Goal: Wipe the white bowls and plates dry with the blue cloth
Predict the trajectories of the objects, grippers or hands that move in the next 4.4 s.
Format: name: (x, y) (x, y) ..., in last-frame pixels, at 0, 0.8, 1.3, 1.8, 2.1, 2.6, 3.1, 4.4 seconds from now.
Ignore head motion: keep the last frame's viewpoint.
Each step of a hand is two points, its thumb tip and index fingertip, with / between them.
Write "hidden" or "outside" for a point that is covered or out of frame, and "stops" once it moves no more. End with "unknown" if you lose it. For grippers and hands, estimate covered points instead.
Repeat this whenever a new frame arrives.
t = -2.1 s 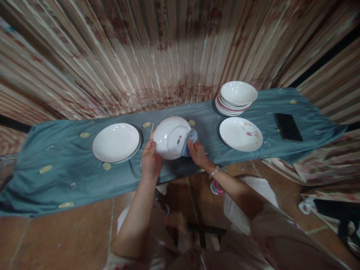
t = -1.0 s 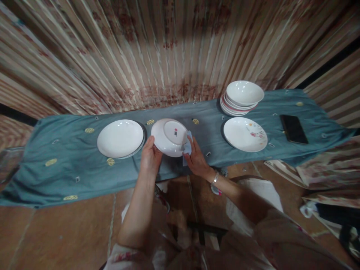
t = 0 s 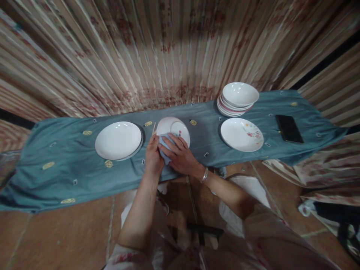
blue cloth: (165, 147) (179, 131) (185, 130) (188, 137) (186, 144) (180, 150) (179, 146) (185, 130)
left hand: (160, 134)/(158, 136) (166, 135)/(168, 134) (164, 135)/(166, 134) (162, 133)/(164, 134) (161, 133)/(163, 133) (162, 133)/(164, 132) (166, 134)/(168, 135) (167, 137)/(169, 136)
right hand: (166, 161)/(157, 147) (178, 136)/(174, 119) (183, 136)/(185, 119) (186, 145)/(187, 130) (183, 153)/(186, 136) (178, 161)/(180, 142) (177, 157)/(180, 136) (183, 133)/(183, 119)

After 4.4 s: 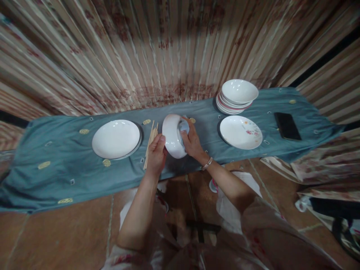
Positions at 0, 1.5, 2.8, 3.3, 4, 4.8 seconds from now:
blue cloth: (184, 127) (182, 151) (182, 134) (184, 141) (180, 146) (187, 130)
right hand: (182, 131)/(182, 117) (179, 161)/(181, 141) (177, 142)/(180, 124) (182, 145)/(184, 129) (180, 157)/(178, 137) (184, 136)/(185, 118)

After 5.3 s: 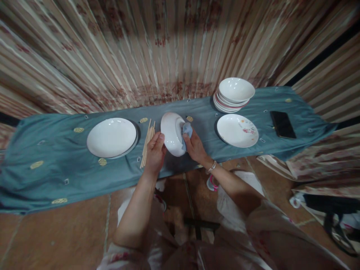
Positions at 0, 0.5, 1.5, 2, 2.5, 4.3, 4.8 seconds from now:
white plate with floral pattern: (173, 134) (171, 134) (177, 132) (181, 133) (177, 132) (185, 130) (195, 125)
blue cloth: (187, 130) (186, 141) (180, 135) (194, 116) (192, 126) (208, 130) (211, 148)
left hand: (166, 133)/(167, 133) (160, 132)/(163, 133) (171, 133)/(173, 133) (173, 135)/(175, 136) (169, 131)/(170, 134) (173, 130)/(167, 124) (181, 135)/(177, 131)
right hand: (185, 135)/(184, 123) (182, 149)/(186, 132) (177, 132)/(176, 116) (193, 114)/(185, 119) (190, 126)/(184, 126) (201, 138)/(201, 143) (207, 136)/(206, 143)

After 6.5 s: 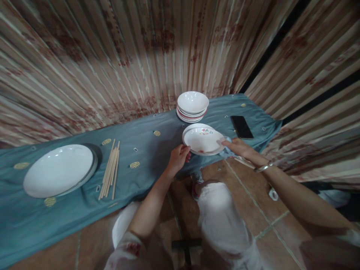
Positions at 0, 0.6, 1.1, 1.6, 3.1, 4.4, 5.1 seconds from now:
blue cloth: (227, 147) (222, 144) (217, 141) hidden (99, 157) (169, 142) (156, 152)
plain white plate: (58, 170) (58, 170) (58, 170) (58, 170) (59, 176) (138, 152) (142, 157)
left hand: (191, 147)/(189, 152) (191, 145)/(189, 152) (190, 148)/(188, 154) (149, 157)/(146, 152) (54, 189)/(28, 183) (131, 167)/(130, 160) (136, 167)/(132, 156)

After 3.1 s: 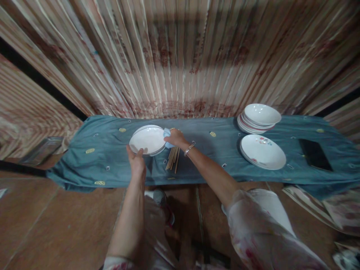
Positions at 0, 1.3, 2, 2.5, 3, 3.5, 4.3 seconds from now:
blue cloth: (168, 137) (227, 142) (212, 146) (206, 158) (196, 144) (197, 140) (211, 142)
plain white plate: (148, 140) (205, 141) (209, 145) (210, 145) (212, 145) stops
left hand: (144, 147)/(130, 138) (198, 151)/(194, 145) (201, 152)/(194, 143) (201, 151)/(190, 139) (204, 150)/(194, 139) (208, 152)/(194, 138) (209, 153)/(194, 139)
right hand: (166, 139)/(168, 138) (222, 143)/(225, 145) (214, 154)/(210, 146) (213, 163)/(203, 159) (201, 154)/(193, 144) (200, 146)/(197, 134) (214, 149)/(211, 140)

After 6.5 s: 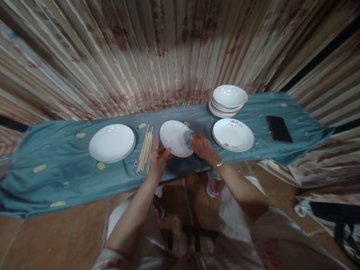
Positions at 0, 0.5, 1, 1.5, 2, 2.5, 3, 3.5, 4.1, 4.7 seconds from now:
blue cloth: (188, 138) (187, 157) (172, 155) (169, 143) (169, 137) (173, 137) (181, 142) (182, 151) (175, 144) (183, 145)
left hand: (172, 148)/(156, 135) (174, 148)/(159, 134) (162, 143)/(162, 133) (165, 144)/(166, 134) (178, 150)/(165, 134) stops
right hand: (191, 140)/(192, 138) (188, 156)/(188, 157) (172, 156)/(167, 152) (169, 146)/(164, 136) (169, 141)/(167, 131) (174, 141)/(173, 131) (182, 145)/(179, 137) (188, 152)/(179, 147) (178, 148)/(170, 140) (188, 146)/(182, 142)

